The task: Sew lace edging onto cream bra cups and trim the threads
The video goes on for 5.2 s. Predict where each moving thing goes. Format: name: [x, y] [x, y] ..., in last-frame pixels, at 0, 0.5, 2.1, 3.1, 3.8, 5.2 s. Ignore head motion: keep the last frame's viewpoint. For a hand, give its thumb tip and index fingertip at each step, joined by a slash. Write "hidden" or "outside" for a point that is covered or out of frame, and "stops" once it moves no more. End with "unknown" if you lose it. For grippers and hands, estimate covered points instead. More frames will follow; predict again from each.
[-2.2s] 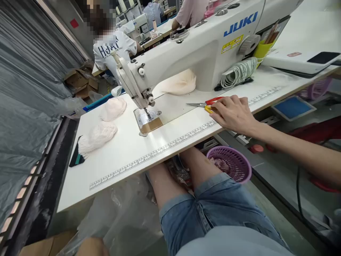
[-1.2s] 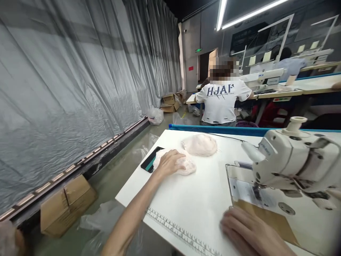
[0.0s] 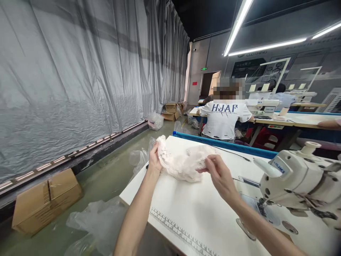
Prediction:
cream lace piece: [166, 156] [182, 185] [259, 253] stops
cream lace piece: [192, 165] hidden outside stops
left hand: [159, 140]/[162, 142] [187, 172]/[190, 175] outside unknown

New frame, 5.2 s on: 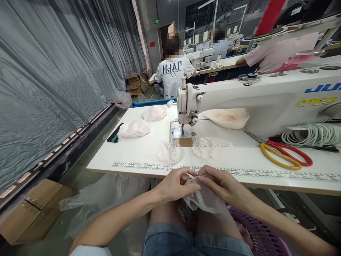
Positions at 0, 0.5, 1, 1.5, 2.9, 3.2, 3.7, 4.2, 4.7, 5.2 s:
sheer mesh cup piece: [205, 198] [216, 197] [215, 147] [225, 150] stops
sheer mesh cup piece: hidden hidden hidden [231, 118] [251, 116] [277, 140] [211, 205] [184, 222] [170, 199] [166, 204]
left hand: [201, 190]/[199, 180] [205, 183]/[209, 188] [200, 146]/[207, 132] [218, 141]/[220, 139] [236, 123]/[235, 117] [243, 127]/[254, 132] [212, 186]/[207, 184] [198, 197]/[201, 199] [179, 200]/[185, 202] [181, 203]/[184, 197]
right hand: [198, 175]/[203, 183] [220, 188]/[238, 197] [218, 136]/[221, 136] [222, 120]/[224, 116] [283, 120]/[273, 121] [266, 125]/[261, 132] [208, 158]/[208, 159] [193, 170]/[196, 174] [188, 169]/[196, 178] [185, 179]/[192, 185]

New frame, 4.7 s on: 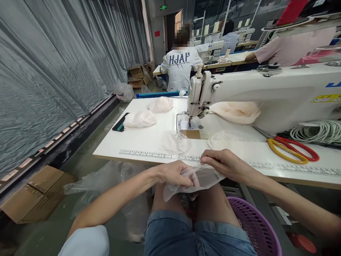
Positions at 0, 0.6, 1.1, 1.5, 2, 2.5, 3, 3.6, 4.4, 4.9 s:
sheer mesh cup piece: [193, 180] [197, 188] [190, 184] [199, 184] [233, 187] outside outside outside outside outside
sheer mesh cup piece: hidden hidden hidden hidden hidden hidden hidden hidden [233, 118] [245, 121]
left hand: [190, 186]/[196, 188] [195, 188]/[195, 184] [188, 171]/[182, 178] [203, 168]/[203, 168] unknown
right hand: [200, 158]/[207, 168] [200, 167]/[204, 173] [203, 173]/[207, 180] [201, 161]/[202, 163] [239, 194]/[256, 198] outside outside outside [226, 113]/[226, 109] unknown

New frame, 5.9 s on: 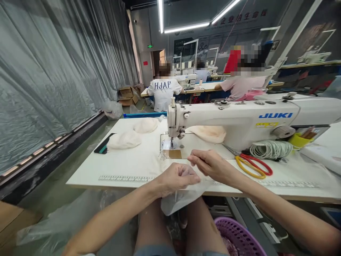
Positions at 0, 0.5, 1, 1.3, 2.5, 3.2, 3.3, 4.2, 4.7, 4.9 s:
cream lace piece: [156, 165] [156, 165] [156, 165] [156, 165] [169, 163] [172, 164] [172, 163] [174, 160] [174, 156] [175, 153]
sheer mesh cup piece: [184, 192] [173, 193] [150, 187] [153, 159] [169, 165] [171, 166] [171, 165] [174, 162] [175, 158] [175, 155]
left hand: [206, 177]/[193, 183] [176, 197]/[178, 199] [154, 181]/[152, 186] [149, 143]/[154, 147] [165, 148]/[166, 149] [166, 151]/[166, 150] [166, 152]/[166, 149] [171, 152]/[171, 150] [171, 147]/[171, 149] [172, 145]/[171, 148]
right hand: [187, 157]/[198, 168] [171, 165]/[178, 175] [165, 179]/[173, 185] [172, 157]/[164, 156] [176, 147]/[176, 151] [178, 150]/[171, 151] [178, 150]/[170, 148] [180, 148]/[175, 149] [182, 146]/[178, 150] [185, 145]/[177, 147]

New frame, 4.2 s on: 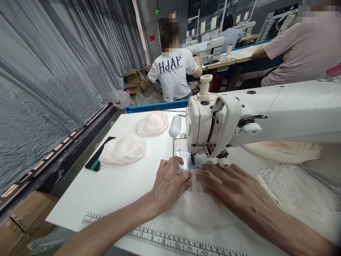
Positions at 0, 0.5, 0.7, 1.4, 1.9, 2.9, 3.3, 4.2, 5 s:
cream lace piece: [198, 198] [198, 186] [198, 178] [198, 176] [197, 176] [195, 166] [189, 154] [188, 154] [178, 156]
sheer mesh cup piece: [198, 206] [199, 194] [199, 185] [201, 186] [200, 188] [198, 173] [191, 159] [189, 159] [176, 159]
left hand: [190, 180]/[191, 175] [191, 169]/[191, 172] [191, 164]/[189, 168] [200, 200]/[193, 194] [191, 188]/[195, 193] [199, 195]/[199, 189] [194, 172]/[196, 167] [188, 173]/[193, 174] [196, 193]/[186, 174]
right hand: [210, 181]/[199, 177] [214, 174]/[203, 177] [217, 170]/[201, 169] [212, 192]/[206, 200] [211, 201]/[206, 203] [203, 206]/[202, 182] [201, 182]/[196, 162] [210, 183]/[201, 172] [210, 173]/[206, 169]

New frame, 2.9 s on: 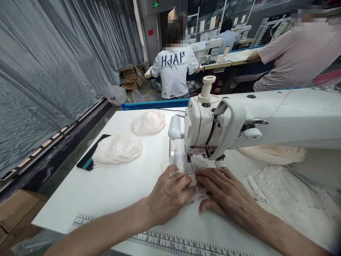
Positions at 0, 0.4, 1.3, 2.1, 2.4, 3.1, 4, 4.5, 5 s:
cream lace piece: [192, 167] [186, 155] [185, 155] [175, 156] [170, 210] outside outside outside outside
sheer mesh cup piece: [194, 174] [187, 159] [186, 160] [173, 159] [169, 222] outside outside outside outside
left hand: [194, 195]/[195, 189] [190, 172]/[192, 167] [184, 173]/[189, 174] [191, 192]/[183, 174] [174, 181]/[176, 177] outside outside outside outside
right hand: [199, 206]/[197, 183] [197, 182]/[193, 162] [205, 184]/[197, 173] [206, 174]/[201, 169] [185, 198]/[190, 178] outside outside outside outside

